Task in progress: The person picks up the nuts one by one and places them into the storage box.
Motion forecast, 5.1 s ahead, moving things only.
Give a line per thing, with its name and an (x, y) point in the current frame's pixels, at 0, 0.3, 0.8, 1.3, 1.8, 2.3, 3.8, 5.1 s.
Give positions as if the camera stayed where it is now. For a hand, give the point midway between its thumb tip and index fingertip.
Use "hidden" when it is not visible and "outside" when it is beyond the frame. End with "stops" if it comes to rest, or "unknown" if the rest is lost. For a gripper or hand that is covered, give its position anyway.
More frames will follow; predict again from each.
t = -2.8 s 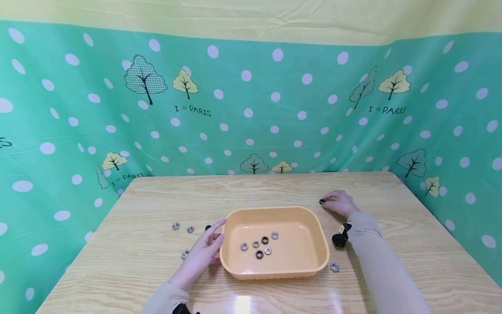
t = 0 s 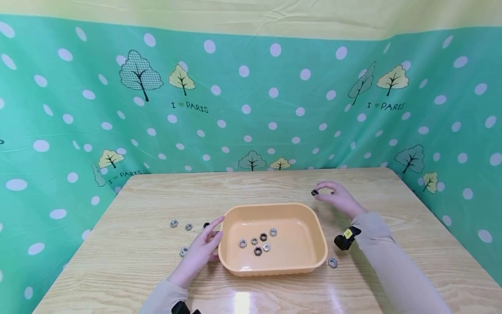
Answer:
dark metal hex nut: (315, 192) (314, 190) (308, 184) (291, 182) (269, 192) (251, 214) (244, 244) (242, 252)
right hand: (313, 193) (313, 192) (306, 186) (289, 184) (266, 195) (248, 218) (242, 248) (238, 256)

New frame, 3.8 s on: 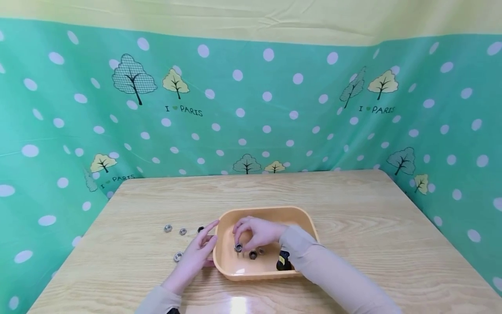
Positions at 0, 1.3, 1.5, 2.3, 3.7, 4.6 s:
right hand: (237, 252) (233, 260) (233, 260) (231, 257) (243, 227) (284, 229)

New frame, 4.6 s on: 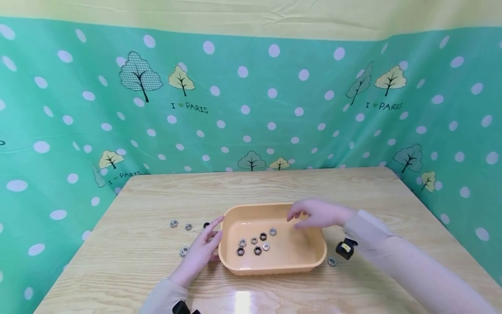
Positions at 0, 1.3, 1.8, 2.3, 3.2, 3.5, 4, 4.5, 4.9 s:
silver hex nut: (332, 261) (332, 261) (332, 261) (332, 261) (332, 262) (331, 262) (330, 258) (332, 251) (334, 245)
right hand: (289, 226) (323, 238) (325, 256) (328, 261) (332, 266) (331, 266) (332, 263) (333, 257) (335, 250)

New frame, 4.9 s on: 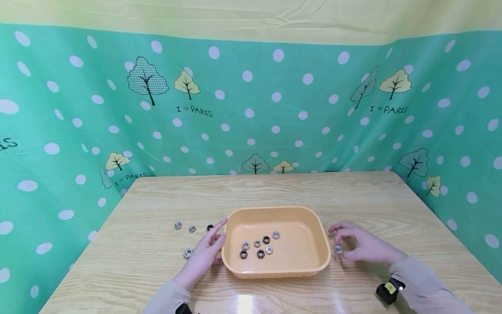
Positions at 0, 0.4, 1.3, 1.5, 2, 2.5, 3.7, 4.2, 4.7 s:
silver hex nut: (338, 249) (339, 243) (335, 234) (333, 231) (324, 222) (303, 216) (265, 217) (259, 216) (253, 237)
right hand: (339, 255) (340, 248) (334, 238) (332, 235) (323, 225) (301, 220) (264, 221) (257, 222) (252, 242)

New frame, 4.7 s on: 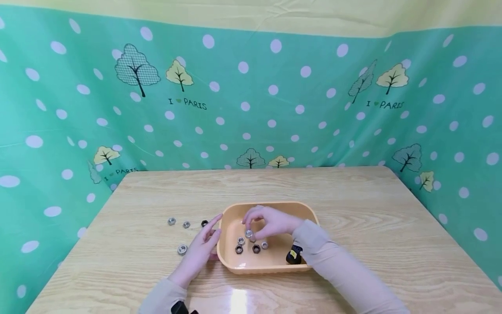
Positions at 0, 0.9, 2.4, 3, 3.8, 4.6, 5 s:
silver hex nut: (249, 233) (251, 241) (249, 246) (246, 249) stops
right hand: (248, 238) (250, 246) (247, 250) (245, 253) (246, 253) (250, 226) (272, 214)

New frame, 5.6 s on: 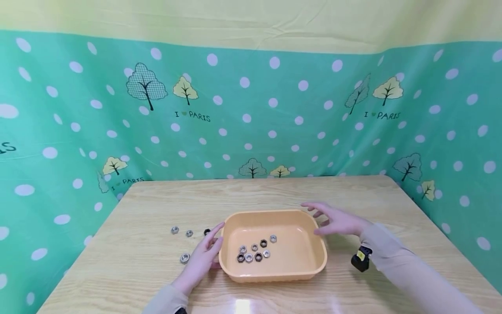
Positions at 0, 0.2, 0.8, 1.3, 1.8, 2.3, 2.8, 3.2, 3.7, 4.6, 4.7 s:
left hand: (219, 231) (220, 232) (220, 232) (221, 232) (220, 232) (220, 232) (194, 231) (171, 227) (158, 226) (170, 228) (170, 228)

